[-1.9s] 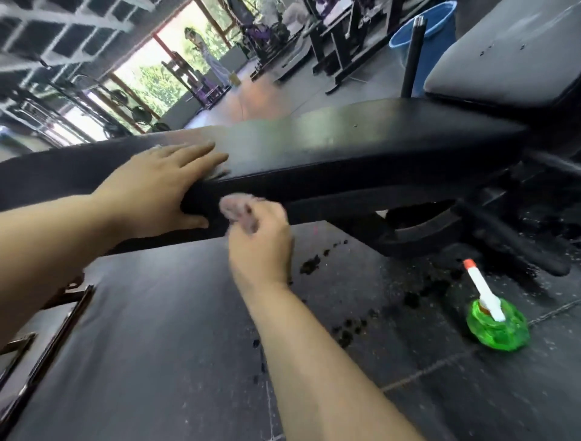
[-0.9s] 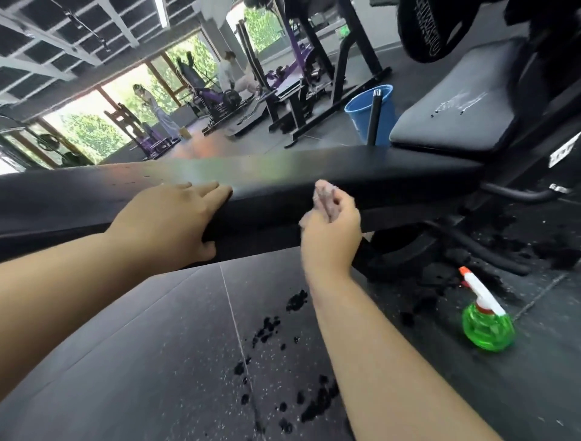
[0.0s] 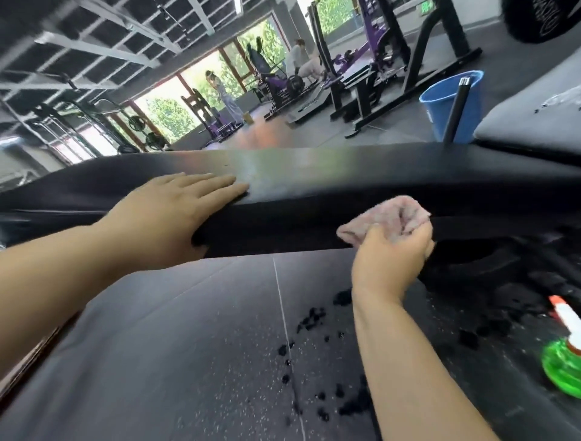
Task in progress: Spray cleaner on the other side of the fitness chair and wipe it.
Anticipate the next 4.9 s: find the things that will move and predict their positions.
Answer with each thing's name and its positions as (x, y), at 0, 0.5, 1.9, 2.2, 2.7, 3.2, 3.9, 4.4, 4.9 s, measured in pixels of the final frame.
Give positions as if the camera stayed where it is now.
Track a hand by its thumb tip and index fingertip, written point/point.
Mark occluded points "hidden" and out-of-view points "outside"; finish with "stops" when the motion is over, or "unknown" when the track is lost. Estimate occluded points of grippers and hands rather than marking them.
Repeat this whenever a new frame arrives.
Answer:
pink striped cleaning cloth: (386, 219) (323, 217) (283, 205) (275, 207) (227, 223) (136, 231) (85, 225) outside (87, 229)
left hand: (210, 251)/(244, 184) (209, 248)/(240, 180) (259, 202)/(271, 202) (265, 222)/(268, 214) (218, 235)/(219, 231) (120, 240)/(131, 235) (61, 237)/(80, 232) (16, 239)/outside (130, 240)/(105, 221)
right hand: (380, 230)/(399, 209) (320, 222)/(310, 212) (329, 242)/(320, 247) (319, 219)/(287, 217) (321, 218)/(283, 221) (325, 222)/(285, 230) (210, 247)/(198, 244) (116, 175)/(133, 194) (122, 188)/(111, 184)

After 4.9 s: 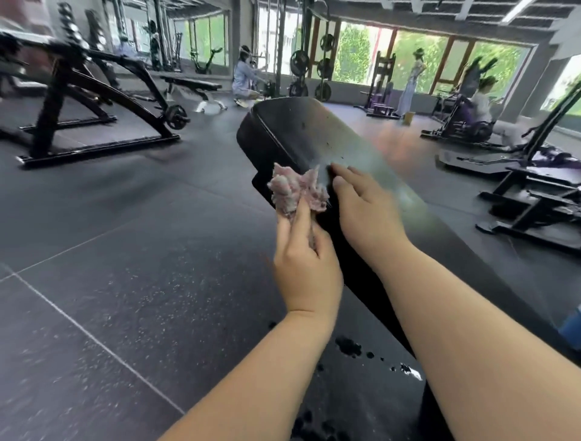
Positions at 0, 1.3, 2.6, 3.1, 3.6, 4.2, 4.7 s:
pink striped cleaning cloth: (298, 189) (235, 125) (261, 144) (244, 148) (247, 197) (325, 259) (299, 221)
left hand: (315, 226)/(310, 193) (243, 128)/(268, 122) (267, 169)/(262, 141) (253, 159)/(241, 143) (251, 202)/(254, 190) (319, 248)/(341, 250) (298, 217)/(322, 219)
right hand: (340, 178)/(330, 161) (272, 154)/(274, 115) (300, 146)/(278, 129) (333, 186)/(320, 160) (342, 210)/(332, 178) (344, 217)/(337, 182) (378, 250)/(374, 216)

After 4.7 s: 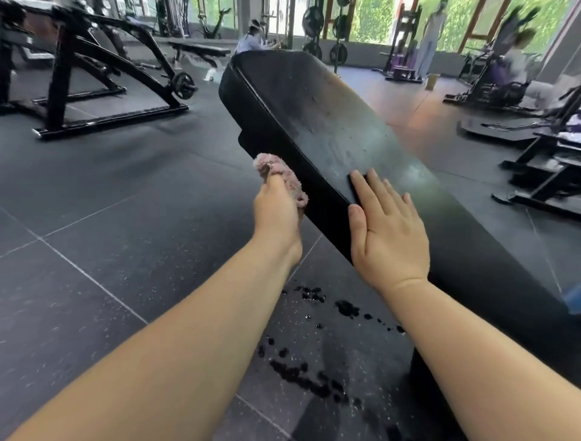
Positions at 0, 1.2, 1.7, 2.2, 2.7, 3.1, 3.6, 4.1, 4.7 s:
pink striped cleaning cloth: (281, 176) (343, 262) (348, 237) (392, 271) (446, 320) (523, 391) (538, 418) outside outside
left hand: (280, 172)/(304, 175) (338, 267)/(354, 248) (320, 190)/(353, 185) (392, 217)/(379, 217) (465, 293)/(474, 294) (485, 341)/(513, 345) (499, 361)/(541, 373) (508, 376)/(540, 376) outside
right hand: (354, 203)/(356, 171) (341, 264)/(347, 247) (365, 261)/(362, 239) (389, 283)/(404, 269) (435, 325)/(453, 311) (516, 389)/(533, 389) (503, 407)/(513, 406) (528, 437)/(545, 439) outside

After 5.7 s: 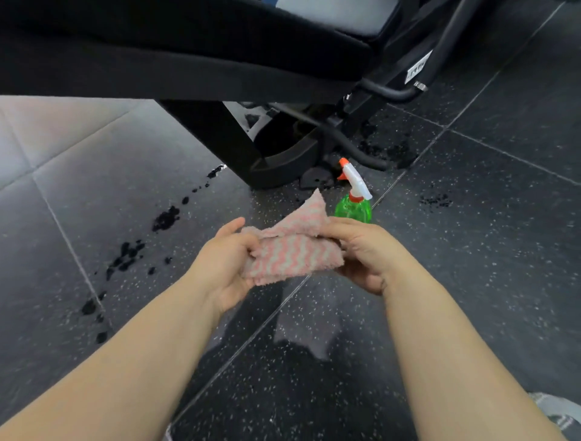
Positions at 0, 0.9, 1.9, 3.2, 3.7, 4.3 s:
pink striped cleaning cloth: (292, 247) (319, 215) (295, 203) (177, 192) outside outside
green spray bottle: (354, 202) (354, 202) (335, 203) (274, 185) (113, 221) outside
left hand: (263, 251)/(257, 224) (311, 199)/(330, 205) (306, 220)/(268, 167) (187, 207)/(192, 180) outside outside
right hand: (309, 231)/(310, 224) (335, 223)/(326, 188) (329, 196)/(335, 196) (246, 104)/(239, 112) outside unknown

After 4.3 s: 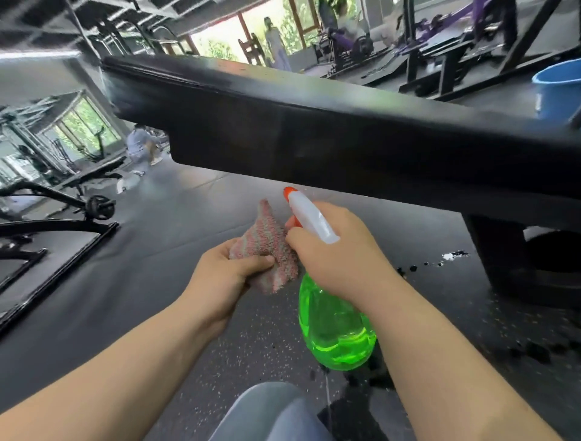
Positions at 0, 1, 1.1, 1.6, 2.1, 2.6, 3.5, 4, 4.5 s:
pink striped cleaning cloth: (267, 249) (372, 268) (415, 292) (573, 366) outside outside outside outside outside
green spray bottle: (333, 305) (449, 334) (498, 363) outside stops
left hand: (271, 263)/(274, 245) (376, 282)/(375, 267) (418, 302)/(417, 286) outside/(567, 351) outside outside outside outside outside
right hand: (290, 227)/(297, 238) (419, 283)/(416, 283) (476, 318)/(479, 291) outside outside outside outside outside outside

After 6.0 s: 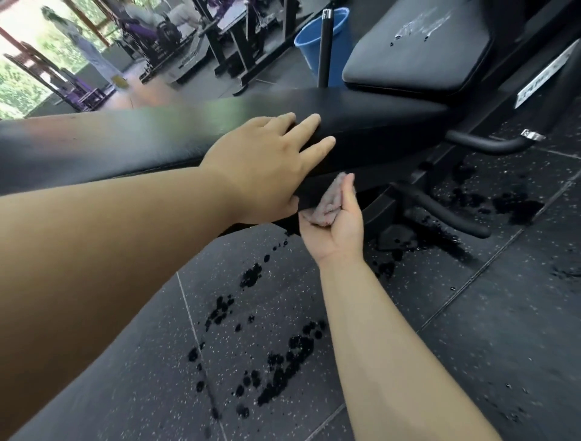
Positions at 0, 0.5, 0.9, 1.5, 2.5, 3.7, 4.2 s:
pink striped cleaning cloth: (328, 202) (301, 206) (312, 203) (280, 220) (222, 226) (134, 261) (129, 267)
left hand: (303, 193)/(337, 127) (264, 175)/(300, 123) (230, 185)/(257, 121) (229, 183)/(258, 118) (114, 217)/(113, 120) (12, 243)/(33, 190) (140, 280)/(144, 269)
right hand: (347, 176)/(324, 168) (314, 185)/(299, 177) (329, 173)/(311, 173) (297, 205)/(275, 203) (215, 222)/(201, 213) (143, 239)/(116, 241) (135, 249)/(100, 261)

